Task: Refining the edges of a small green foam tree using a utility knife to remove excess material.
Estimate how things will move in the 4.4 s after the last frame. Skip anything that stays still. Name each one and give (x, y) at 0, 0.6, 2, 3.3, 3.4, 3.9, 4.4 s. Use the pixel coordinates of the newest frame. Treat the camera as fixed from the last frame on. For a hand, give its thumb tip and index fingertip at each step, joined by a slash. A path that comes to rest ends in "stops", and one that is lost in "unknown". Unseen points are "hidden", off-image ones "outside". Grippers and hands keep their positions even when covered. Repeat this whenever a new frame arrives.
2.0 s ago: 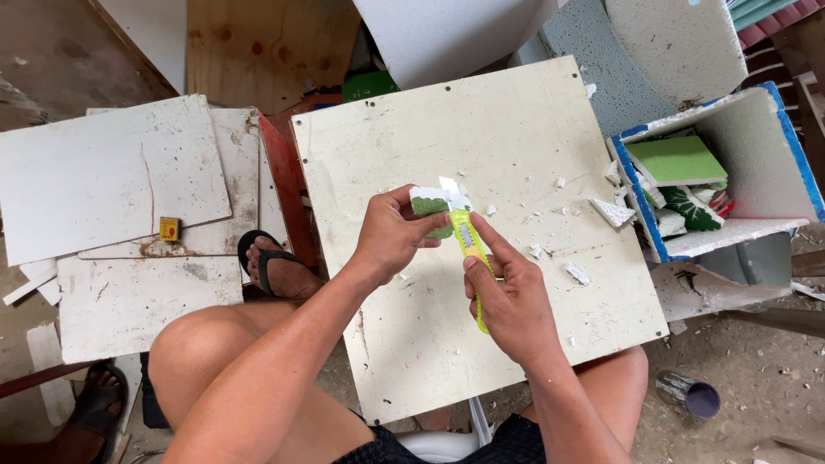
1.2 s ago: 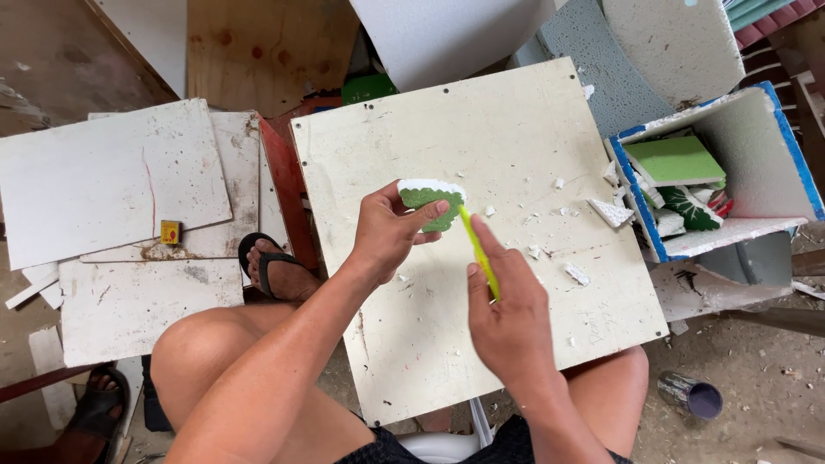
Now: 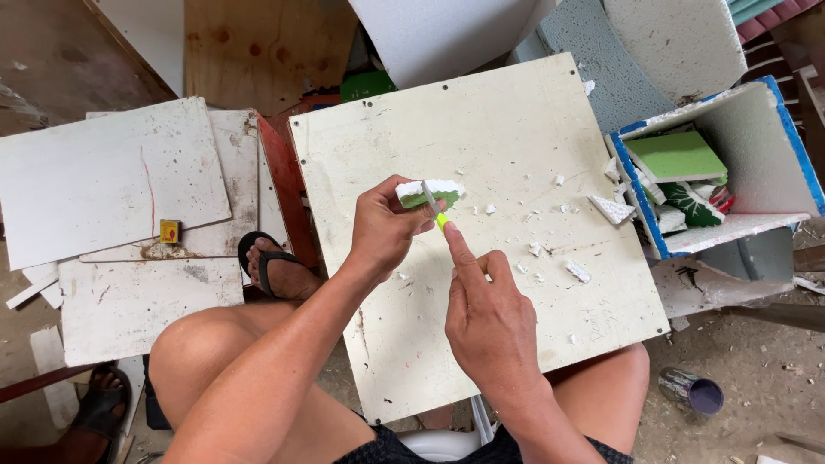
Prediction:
neon yellow utility knife: (449, 233) (446, 225) (506, 235) (468, 255) stops
left hand: (445, 204)/(428, 199) (444, 205)/(430, 198) (438, 191)/(424, 181) (445, 203)/(435, 184) stops
right hand: (459, 278)/(451, 225) (456, 270)/(451, 218) (516, 244)/(506, 215) (473, 256)/(466, 215) stops

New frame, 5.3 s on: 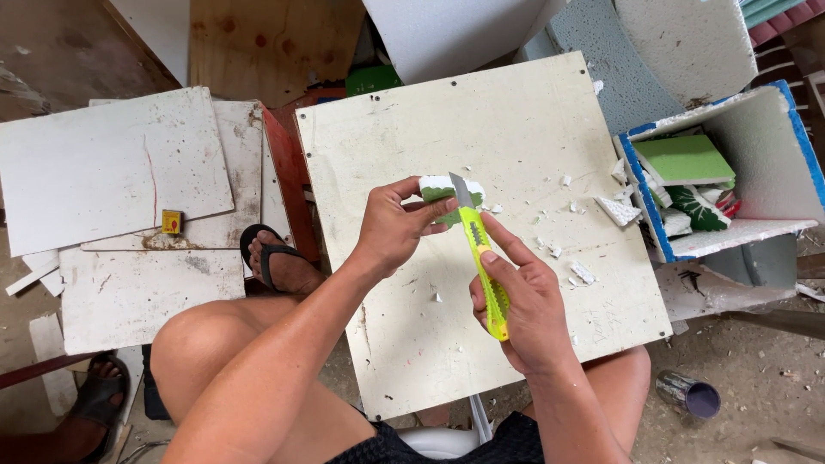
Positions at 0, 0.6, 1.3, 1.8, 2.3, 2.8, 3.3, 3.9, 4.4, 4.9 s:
neon yellow utility knife: (481, 254) (479, 254) (480, 254) (478, 254) (481, 258) (478, 252) (474, 250) (481, 240) (452, 237) (453, 235)
right hand: (485, 257)/(481, 217) (483, 257)/(481, 217) (482, 257)/(478, 217) (482, 257)/(478, 218) (485, 262)/(481, 222) (483, 256)/(479, 217) (478, 256)/(477, 217) (483, 263)/(482, 215) (457, 279)/(464, 223) (461, 281)/(463, 225)

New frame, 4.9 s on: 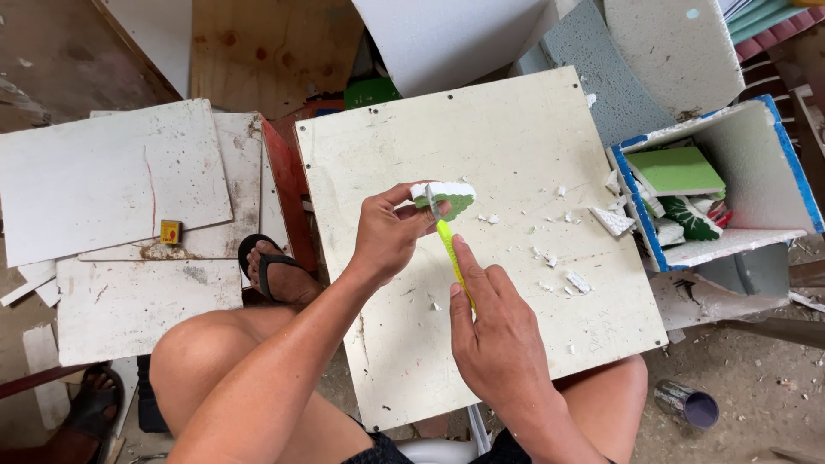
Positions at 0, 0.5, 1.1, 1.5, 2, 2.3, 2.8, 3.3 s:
neon yellow utility knife: (450, 246) (453, 242) (524, 243) (483, 260) (454, 248) (450, 248) (452, 249) (462, 247)
left hand: (447, 207)/(443, 187) (448, 208)/(445, 189) (442, 191)/(439, 192) (438, 201)/(435, 192) (431, 199)/(435, 186) (432, 201)/(435, 186) (438, 202)/(426, 190) (442, 206)/(430, 199)
right hand: (458, 292)/(460, 236) (461, 284)/(464, 230) (529, 256)/(526, 228) (484, 266)/(483, 231) (450, 279)/(457, 227) (447, 279)/(452, 229) (452, 279)/(453, 229) (463, 272)/(461, 226)

